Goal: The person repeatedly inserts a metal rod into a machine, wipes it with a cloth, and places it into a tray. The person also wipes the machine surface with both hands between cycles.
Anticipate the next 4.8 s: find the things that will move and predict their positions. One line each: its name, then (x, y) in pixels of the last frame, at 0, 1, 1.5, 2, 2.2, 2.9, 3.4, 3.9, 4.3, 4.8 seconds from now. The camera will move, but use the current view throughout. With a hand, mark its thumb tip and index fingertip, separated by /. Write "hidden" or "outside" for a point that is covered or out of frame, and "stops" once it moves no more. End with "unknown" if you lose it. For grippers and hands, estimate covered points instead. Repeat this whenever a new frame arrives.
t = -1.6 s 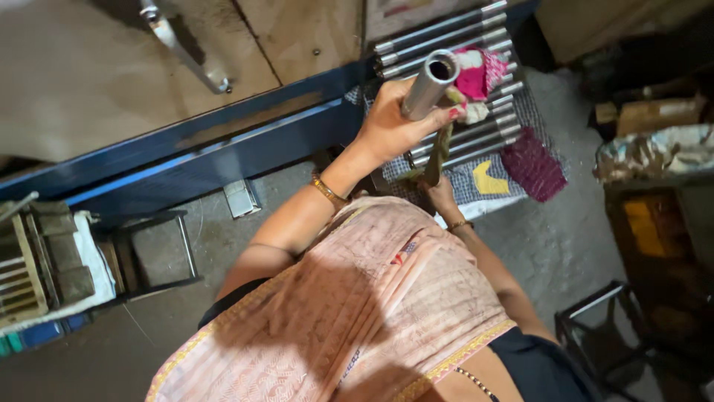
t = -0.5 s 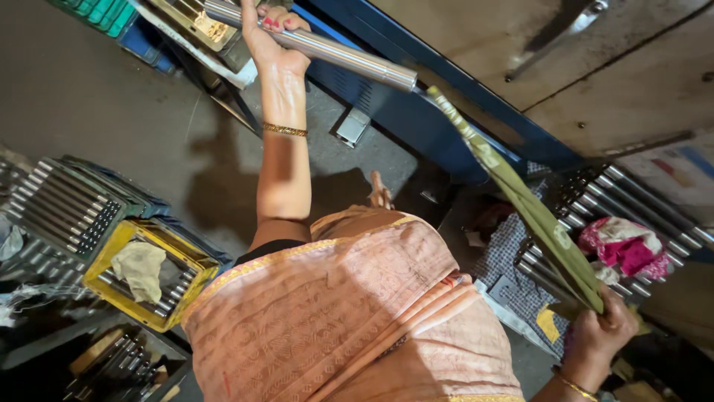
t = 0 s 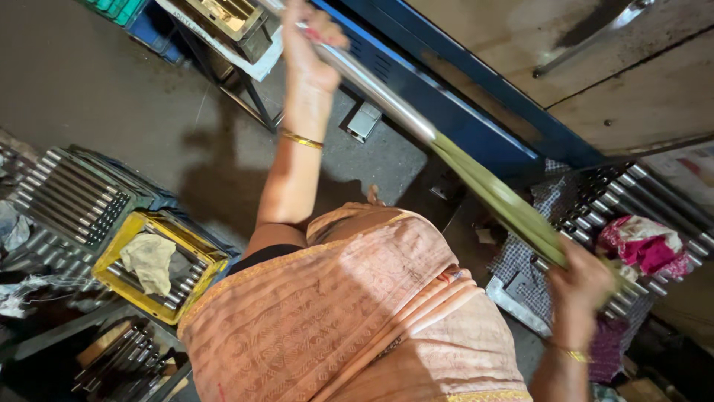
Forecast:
hollow steel tube: (346, 65) (420, 121) (453, 163) (488, 200) (464, 219) (442, 169) (547, 175) (540, 160) (502, 174) (430, 149)
cleaning rod with green cloth: (474, 179) (432, 128) (537, 107) (555, 205) (533, 252) (542, 312) (548, 310) (563, 302) stops
left hand: outside/(306, 24) (415, 62)/(406, 82) (505, 156)/(493, 157) (501, 209)/(497, 206) (479, 230)/(478, 230) (466, 191)/(464, 185) (555, 189)/(554, 179) (549, 185)/(564, 179) (517, 192)/(522, 182) (445, 175)/(443, 159)
right hand: (561, 246)/(551, 233) (551, 202)/(519, 199) (536, 178)/(521, 152) (574, 202)/(561, 197) (572, 253)/(565, 244) (624, 392)/(622, 376) (638, 348)/(630, 340) (612, 298)/(626, 296) (544, 213)/(561, 182) (462, 183)/(465, 170)

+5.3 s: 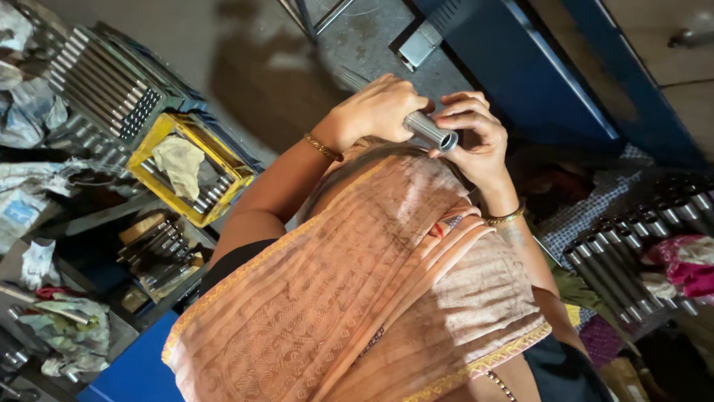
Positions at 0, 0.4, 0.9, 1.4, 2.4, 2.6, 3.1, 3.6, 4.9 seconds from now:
hollow steel tube: (399, 112) (377, 106) (343, 81) (354, 80) (359, 68) (344, 52) (389, 88) (374, 114) (356, 66)
left hand: (417, 129)/(421, 116) (403, 125)/(405, 112) (372, 109)/(373, 98) (374, 108)/(378, 94) (380, 50)/(367, 61) (312, 7)/(314, 29) (366, 40)/(365, 58) (396, 72)/(400, 89) (330, 19)/(338, 34)
right hand: (424, 151)/(441, 124) (403, 130)/(415, 102) (392, 125)/(401, 103) (389, 124)/(395, 101) (435, 103)/(447, 86) (426, 129)/(444, 85) (387, 125)/(409, 91) (350, 127)/(364, 95) (420, 122)/(429, 88)

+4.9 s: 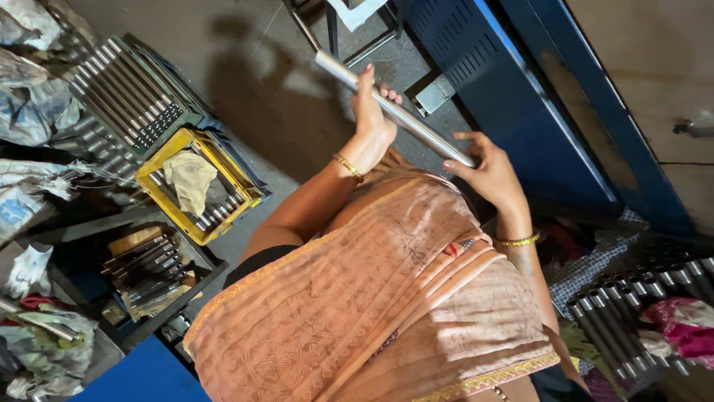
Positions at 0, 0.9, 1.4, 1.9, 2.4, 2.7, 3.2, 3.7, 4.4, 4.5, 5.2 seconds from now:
hollow steel tube: (393, 109) (397, 31) outside outside outside stops
left hand: (372, 67)/(376, 80) outside outside outside outside outside outside outside (414, 53)/(404, 61) (428, 57)/(417, 66) (683, 159)/(688, 163)
right hand: (444, 164)/(455, 136) (439, 81)/(450, 73) outside outside outside outside outside (425, 33)/outside (483, 179)/(492, 177) (490, 187)/(500, 185) (701, 153)/(682, 123)

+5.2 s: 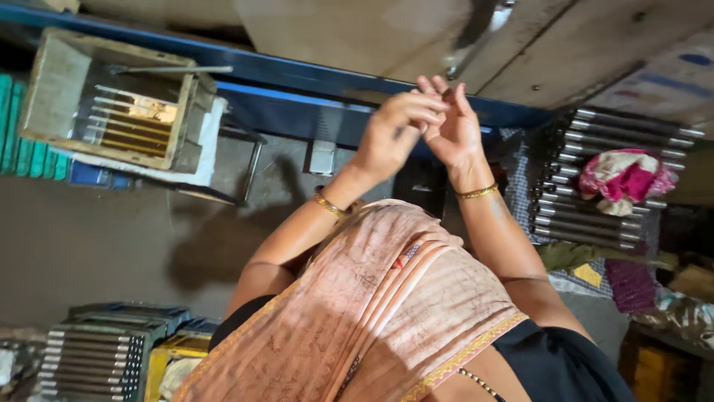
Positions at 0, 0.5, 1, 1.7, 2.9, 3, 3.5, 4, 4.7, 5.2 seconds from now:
left hand: (423, 123)/(432, 121) (524, 23)/outside outside outside outside stops
right hand: (465, 84)/(436, 77) (661, 13)/outside outside outside outside outside outside outside stops

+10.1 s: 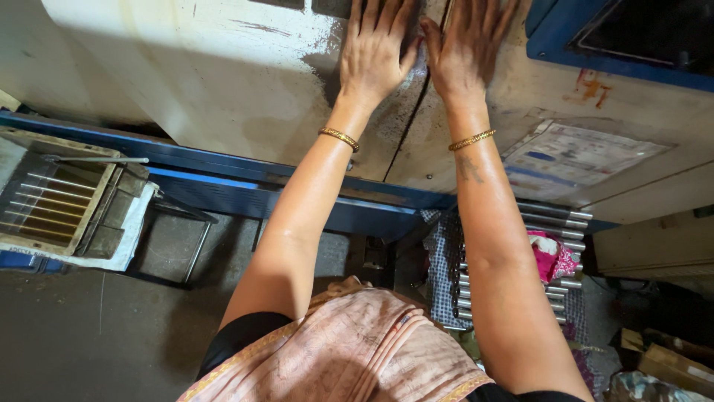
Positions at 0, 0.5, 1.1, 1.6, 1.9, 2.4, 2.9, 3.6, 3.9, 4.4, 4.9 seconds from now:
left hand: (419, 36)/outside (417, 38)/outside (413, 37)/outside (399, 60)/(402, 20) (375, 94)/(390, 65) (363, 101)/(387, 74) (358, 102)/(388, 74) (365, 100)/(388, 74) stops

